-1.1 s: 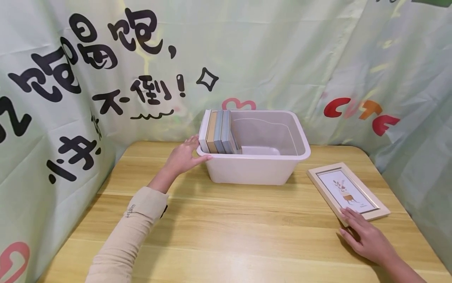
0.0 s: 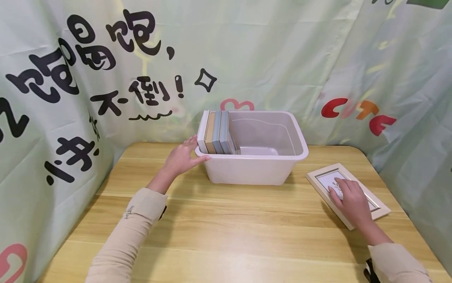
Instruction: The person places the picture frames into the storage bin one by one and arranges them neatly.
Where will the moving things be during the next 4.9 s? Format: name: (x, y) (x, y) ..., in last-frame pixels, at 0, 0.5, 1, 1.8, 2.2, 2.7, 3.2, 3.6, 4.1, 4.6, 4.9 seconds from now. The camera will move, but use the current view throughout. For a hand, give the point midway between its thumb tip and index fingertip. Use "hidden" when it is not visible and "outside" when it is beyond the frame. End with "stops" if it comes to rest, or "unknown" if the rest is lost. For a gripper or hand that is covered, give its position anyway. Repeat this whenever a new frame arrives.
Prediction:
light wooden picture frame with a plant print: (346, 193) (347, 193) (346, 194) (347, 193) (352, 191) (358, 188) (362, 185) (354, 176) (344, 164) (341, 152) (341, 142)
right hand: (338, 185) (327, 178) (318, 177) (313, 181) (321, 179) (334, 167) (344, 168) (348, 157) (353, 145) (359, 133) (364, 124)

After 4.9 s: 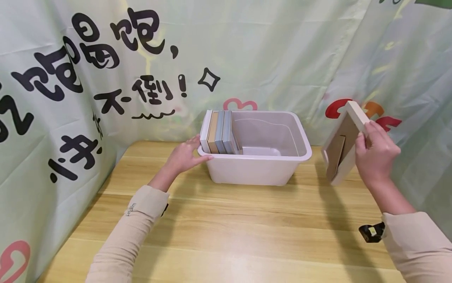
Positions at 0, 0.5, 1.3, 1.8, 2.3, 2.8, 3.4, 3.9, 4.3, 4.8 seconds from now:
light wooden picture frame with a plant print: (345, 143) (346, 129) (334, 110) (312, 107) (291, 116) (276, 126) (261, 131) (254, 136) (249, 137) (240, 136)
right hand: (370, 125) (377, 110) (374, 90) (346, 87) (318, 98) (297, 110) (276, 119) (263, 125) (251, 132) (242, 139)

